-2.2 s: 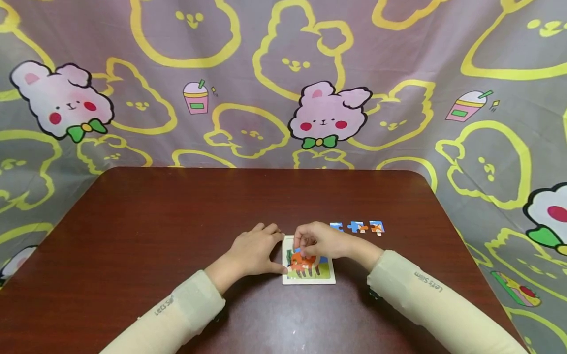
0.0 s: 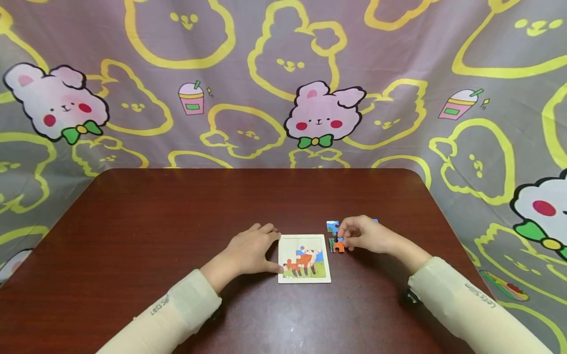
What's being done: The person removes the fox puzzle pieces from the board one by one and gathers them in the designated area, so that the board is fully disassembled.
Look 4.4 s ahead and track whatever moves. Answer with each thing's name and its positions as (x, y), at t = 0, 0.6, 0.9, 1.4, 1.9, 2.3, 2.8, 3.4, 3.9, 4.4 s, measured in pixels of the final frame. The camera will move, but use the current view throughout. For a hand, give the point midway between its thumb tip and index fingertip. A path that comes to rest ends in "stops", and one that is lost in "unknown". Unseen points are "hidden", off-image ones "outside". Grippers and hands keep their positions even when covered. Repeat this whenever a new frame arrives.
right hand: (342, 242) (345, 240) (340, 239) (318, 243) (305, 251) (306, 253) (304, 252) (300, 251) (301, 250) (307, 248)

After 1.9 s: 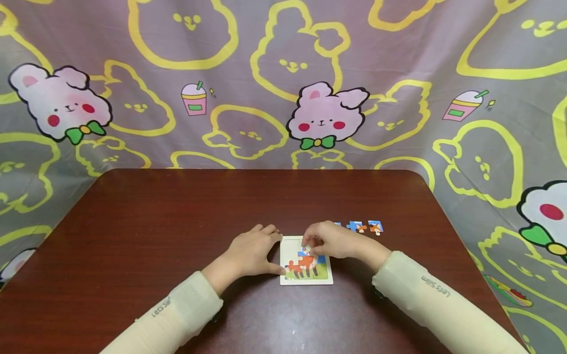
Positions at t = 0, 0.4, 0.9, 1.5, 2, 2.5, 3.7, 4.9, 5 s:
puzzle piece with orange fox body and blue sky: (305, 259) (305, 259) (305, 258) (305, 258) (305, 258) (311, 258) (339, 247) (363, 247) (363, 247)
right hand: (307, 252) (308, 255) (306, 253) (302, 252) (303, 251) (309, 250) (337, 237) (362, 238) (361, 238)

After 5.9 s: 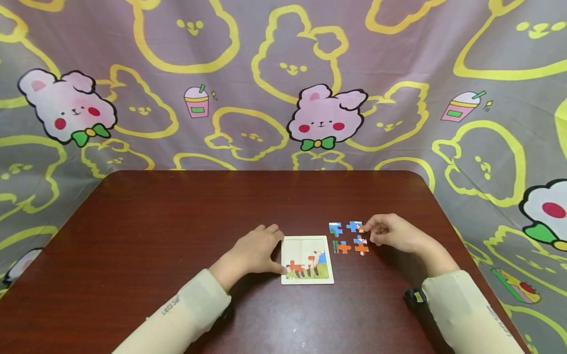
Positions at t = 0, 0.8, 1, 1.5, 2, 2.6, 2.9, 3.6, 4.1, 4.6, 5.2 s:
puzzle piece with white fox chest and blue sky: (318, 258) (318, 258) (318, 258) (318, 259) (317, 259) (318, 258) (318, 258) (322, 254) (333, 250) (342, 247) (357, 244)
right hand: (367, 236) (329, 249) (323, 253) (319, 259) (318, 260) (319, 259) (318, 258) (321, 254) (332, 247) (341, 245) (356, 242)

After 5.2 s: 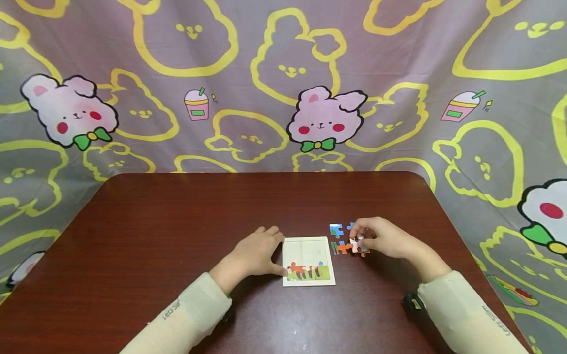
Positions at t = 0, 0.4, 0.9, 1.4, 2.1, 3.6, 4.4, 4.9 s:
puzzle piece with white fox chest and blue sky: (357, 245) (367, 244) (378, 244) (383, 245) stops
right hand: (355, 243) (365, 240) (376, 240) (380, 242) (385, 240) (299, 265) (298, 269) (296, 269)

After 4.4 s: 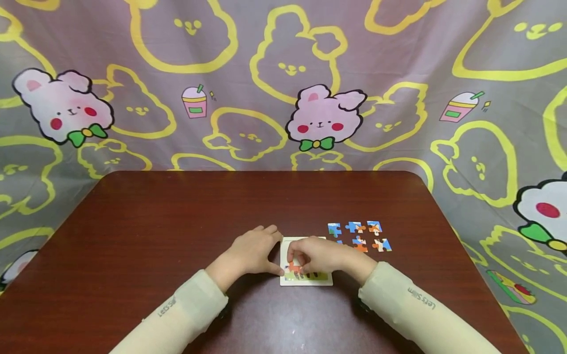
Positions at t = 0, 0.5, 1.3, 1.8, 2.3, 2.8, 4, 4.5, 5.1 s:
corner puzzle piece with fox tail and grass: (291, 271) (292, 270) (292, 270) (294, 269) (305, 266) (318, 263) (342, 265) stops
right hand: (297, 269) (295, 269) (294, 267) (297, 264) (308, 262) (321, 260) (345, 260) (346, 262) (340, 259)

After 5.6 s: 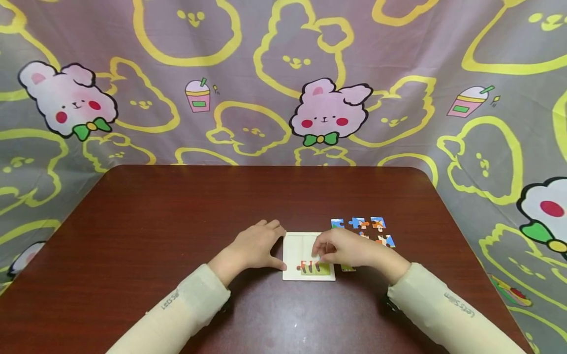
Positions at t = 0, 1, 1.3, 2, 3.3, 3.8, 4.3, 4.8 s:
puzzle piece with dark fox legs on grass: (307, 267) (306, 268) (307, 269) (304, 273) (336, 261) (356, 257) (366, 260) (369, 261)
right hand: (318, 259) (314, 269) (315, 268) (309, 270) (339, 257) (360, 254) (371, 257) (374, 259)

